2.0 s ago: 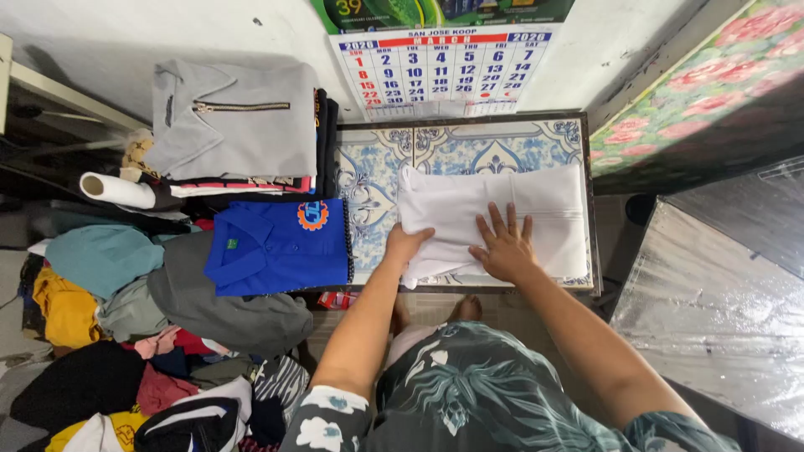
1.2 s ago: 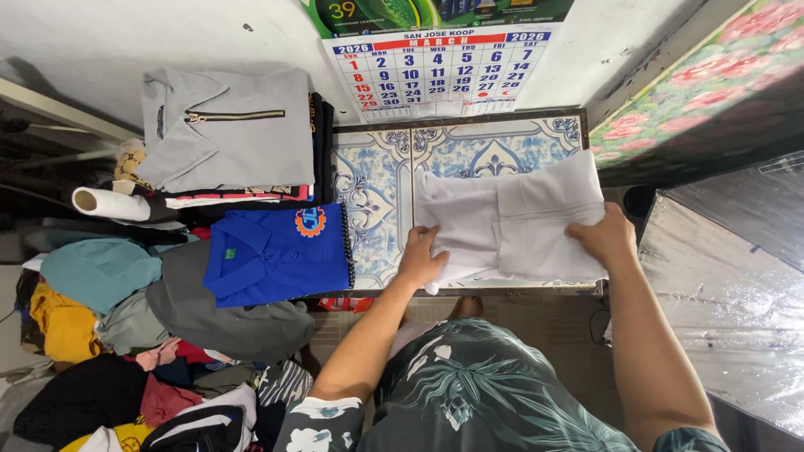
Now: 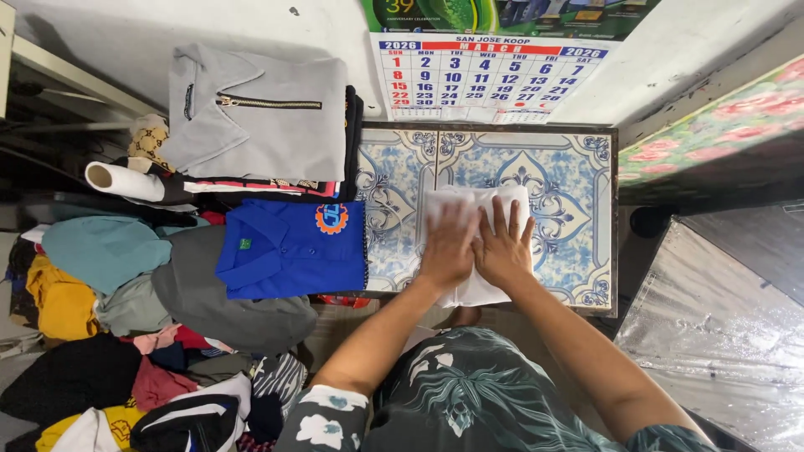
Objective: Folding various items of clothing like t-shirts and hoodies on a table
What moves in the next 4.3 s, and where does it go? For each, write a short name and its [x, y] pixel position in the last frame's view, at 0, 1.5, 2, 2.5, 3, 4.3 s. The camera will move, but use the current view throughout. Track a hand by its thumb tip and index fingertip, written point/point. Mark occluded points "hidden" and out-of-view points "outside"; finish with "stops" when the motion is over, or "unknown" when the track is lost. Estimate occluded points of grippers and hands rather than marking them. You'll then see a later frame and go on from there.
white zip-collar shirt with MC logo: [477, 242] [307, 285] [273, 247] [277, 237] [287, 243] [287, 243]
blue, white and black Suzuki jersey: [195, 421] [195, 421] [195, 421] [195, 421] [195, 421] [159, 419]
left hand: [472, 243]/[483, 208] [263, 277]/[288, 250] [242, 276]/[232, 277] [275, 257]/[248, 278] [239, 326]/[242, 314] outside
right hand: [472, 236]/[478, 209] [308, 284]/[322, 240] [277, 227]/[280, 188] [234, 269]/[223, 236] [234, 275]/[213, 244] [374, 283]/[373, 275]

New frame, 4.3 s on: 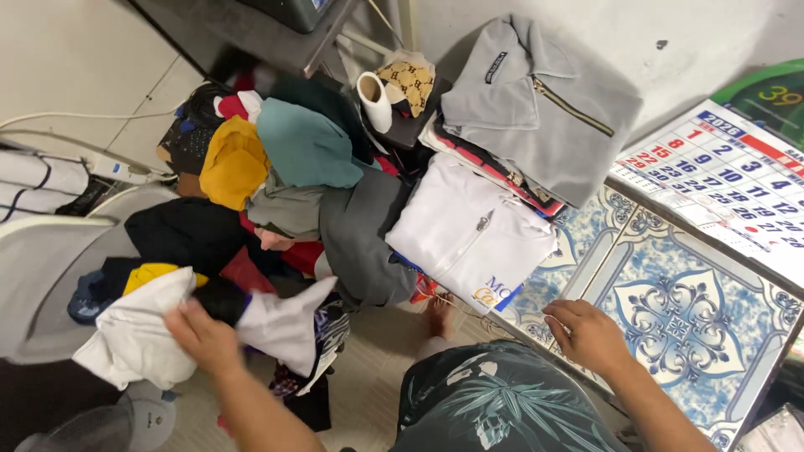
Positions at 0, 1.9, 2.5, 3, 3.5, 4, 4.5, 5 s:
blue, white and black Suzuki jersey: [274, 320] outside outside outside outside [677, 326] [655, 326] [669, 340]
right hand: [547, 321]/[544, 311] outside unknown

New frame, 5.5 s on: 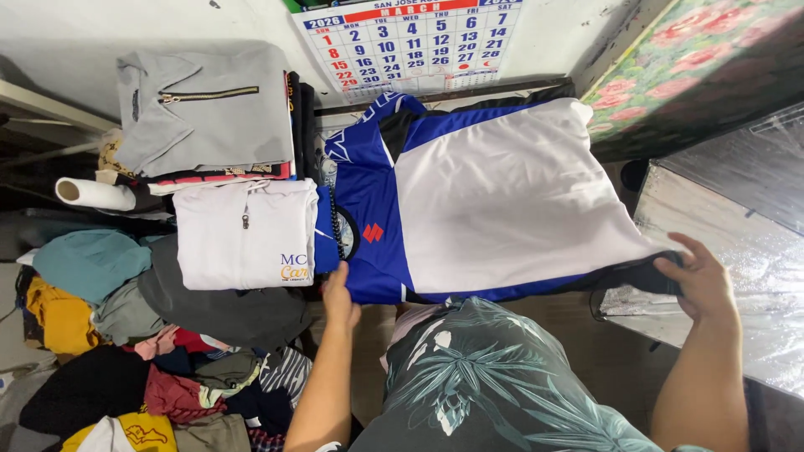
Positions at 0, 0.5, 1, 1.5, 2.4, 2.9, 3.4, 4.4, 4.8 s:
blue, white and black Suzuki jersey: [477, 203] [480, 186] [479, 207] [480, 202] [474, 217] [470, 198] [468, 193] [479, 187] [475, 190]
left hand: [344, 261]/[345, 260] [324, 236]/[326, 227] [350, 291]/[343, 290] [400, 290]/[398, 292] [366, 354]/[363, 322] [344, 251]/[338, 233] [354, 273]/[352, 255] [330, 174]/[325, 159] [361, 227]/[336, 212]
right hand: [657, 265]/[668, 236] [716, 226]/[712, 232] [667, 264]/[664, 261] [652, 287]/[618, 252] [659, 241]/[657, 241] [649, 191]/[651, 193] [586, 219]/[587, 229] [621, 178]/[652, 172] [618, 184]/[619, 184]

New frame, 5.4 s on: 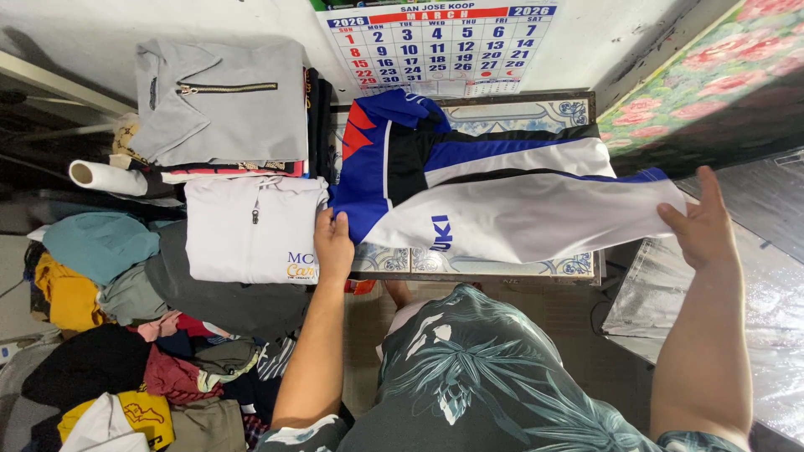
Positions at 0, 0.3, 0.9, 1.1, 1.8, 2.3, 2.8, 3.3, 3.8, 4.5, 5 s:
blue, white and black Suzuki jersey: [490, 192] [483, 212] [483, 221] [487, 217] [521, 129] [484, 199] [481, 201] [480, 199] [483, 196] [460, 196] [435, 184]
left hand: [341, 214]/[340, 208] [347, 278]/[356, 263] [373, 269]/[336, 273] [381, 269]/[375, 272] [299, 135]/[294, 130] [362, 251]/[352, 227] [404, 255]/[391, 232] [416, 250]/[394, 221] [397, 260]/[368, 238] [404, 270]/[406, 248] [402, 266]/[403, 242]
right hand: [663, 207]/[704, 168] [667, 260]/[647, 238] [615, 265]/[642, 263] [630, 256]/[647, 258] outside [638, 230]/[646, 230] [636, 236]/[644, 240] [641, 230]/[641, 236] [664, 209]/[671, 219] [439, 109]/[443, 110] [393, 113]/[395, 99]

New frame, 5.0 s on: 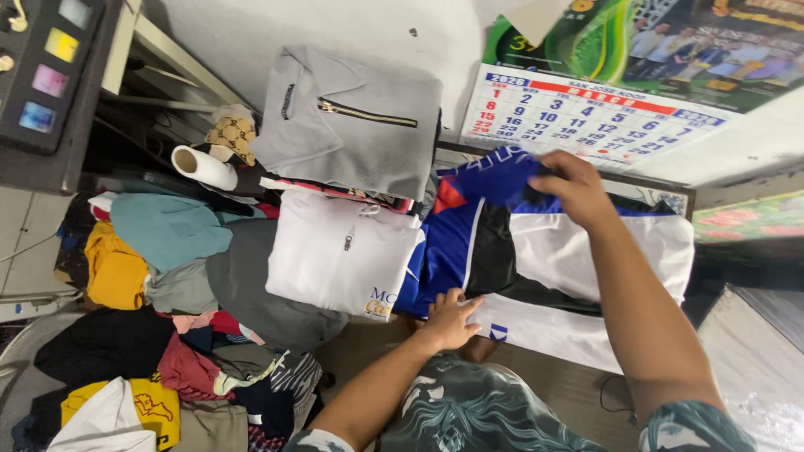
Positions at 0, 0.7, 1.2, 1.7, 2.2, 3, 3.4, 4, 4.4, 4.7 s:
blue, white and black Suzuki jersey: [546, 257] [564, 283] [567, 282] [566, 283] [558, 274] [566, 272] [573, 270] [588, 274] [578, 301] [559, 302]
left hand: [479, 326]/[481, 299] [484, 337]/[463, 313] [482, 338]/[463, 305] [452, 344]/[461, 331] [451, 307]/[450, 282] [498, 172]/[495, 161] [480, 111]/[494, 119] [480, 102]/[493, 85] [494, 260]/[501, 257] [467, 301]/[477, 302]
right hand: [530, 181]/[534, 167] [716, 350]/[725, 322] [708, 352]/[709, 347] [710, 356]/[721, 348] [694, 334]/[731, 344] [654, 239]/[649, 229] [684, 257]/[694, 246] [758, 251]/[754, 253] [729, 330]/[739, 349] [707, 358]/[701, 337]

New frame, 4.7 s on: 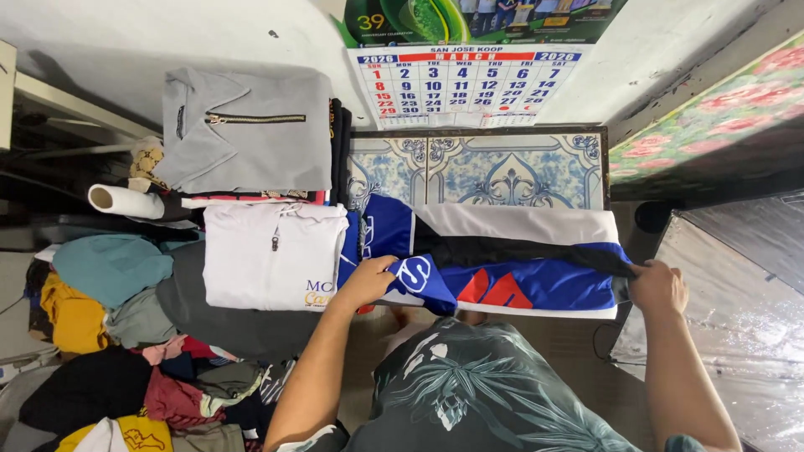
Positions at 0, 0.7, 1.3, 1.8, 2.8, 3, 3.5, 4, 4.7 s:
blue, white and black Suzuki jersey: [487, 257] [485, 267] [491, 262] [489, 260] [510, 260] [501, 259] [529, 249] [517, 229] [506, 232]
left hand: [391, 272]/[404, 272] [418, 276]/[419, 232] [409, 218]/[401, 223] [470, 265]/[463, 228] [474, 307]/[459, 267] [470, 306]/[455, 265] [483, 304]/[463, 258] [507, 281]/[492, 242] [446, 280]/[442, 249]
right hand: [638, 282]/[633, 264] [569, 271]/[565, 244] [617, 254]/[622, 227] [595, 240]/[621, 226] [648, 245]/[609, 251] [633, 250]/[605, 251] [631, 259]/[635, 238] [544, 240]/[565, 205] [579, 234]/[625, 222]

